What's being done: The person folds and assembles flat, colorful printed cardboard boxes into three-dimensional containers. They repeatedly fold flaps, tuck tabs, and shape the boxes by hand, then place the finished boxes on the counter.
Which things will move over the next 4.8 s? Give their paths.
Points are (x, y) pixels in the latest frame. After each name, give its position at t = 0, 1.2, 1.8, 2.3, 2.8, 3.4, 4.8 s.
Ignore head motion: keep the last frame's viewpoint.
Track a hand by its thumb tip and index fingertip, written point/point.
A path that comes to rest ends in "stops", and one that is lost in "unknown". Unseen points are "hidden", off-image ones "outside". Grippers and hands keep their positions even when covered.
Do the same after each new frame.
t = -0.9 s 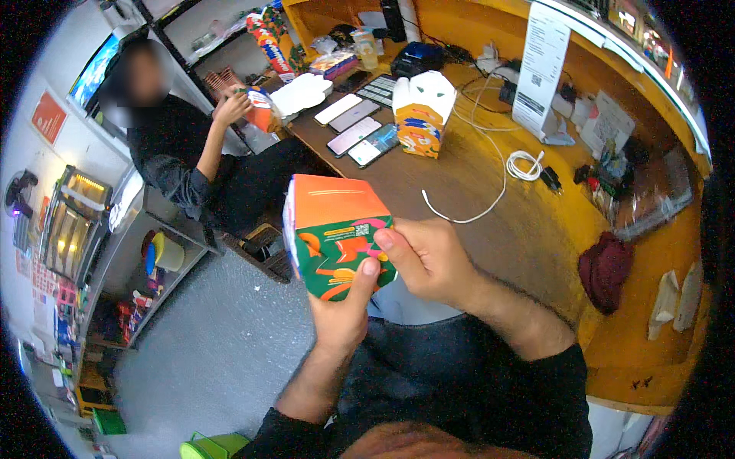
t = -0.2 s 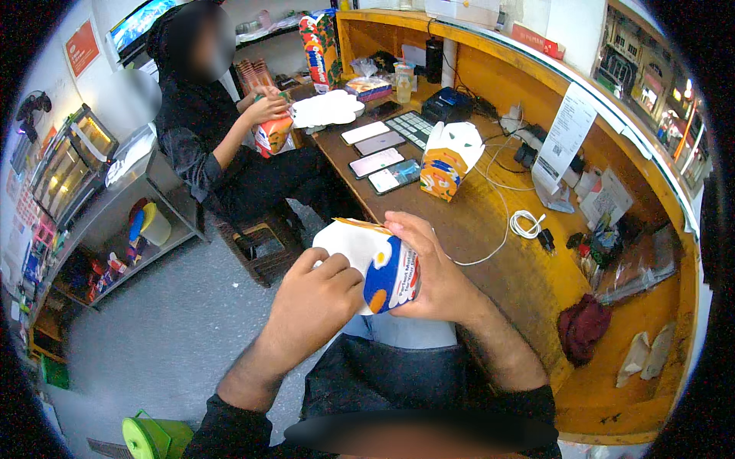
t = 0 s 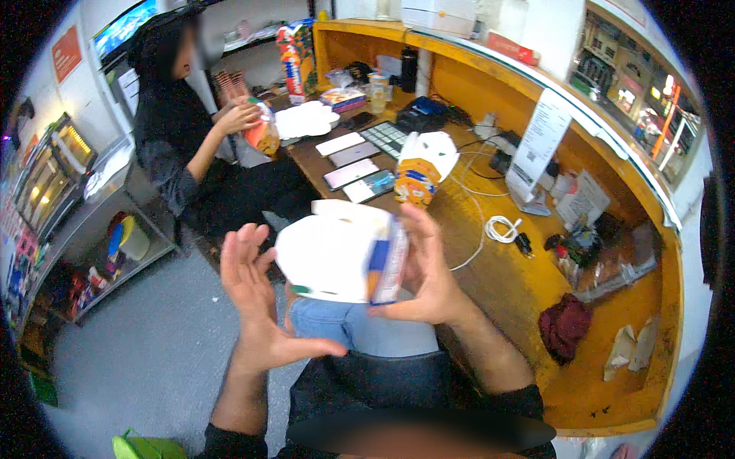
multicolored printed cardboard box: (342, 252) (506, 151) (530, 143) (512, 168) (506, 186) (510, 192) (524, 182)
yellow printed cardboard box: (421, 173) (421, 173) (418, 172) (431, 215) (438, 227) (441, 228) (436, 224)
left hand: (343, 358)/(227, 233) (393, 150)/(393, 131) (402, 151)/(421, 133) (415, 183)/(423, 168) (431, 184)/(439, 166) (430, 177)/(436, 169) (430, 171)/(428, 179)
right hand: (373, 316)/(402, 207) (491, 203)/(487, 194) (512, 166)/(509, 157) (470, 197)/(462, 184) (463, 208)/(458, 199) (457, 212)/(454, 209) (433, 249)/(469, 197)

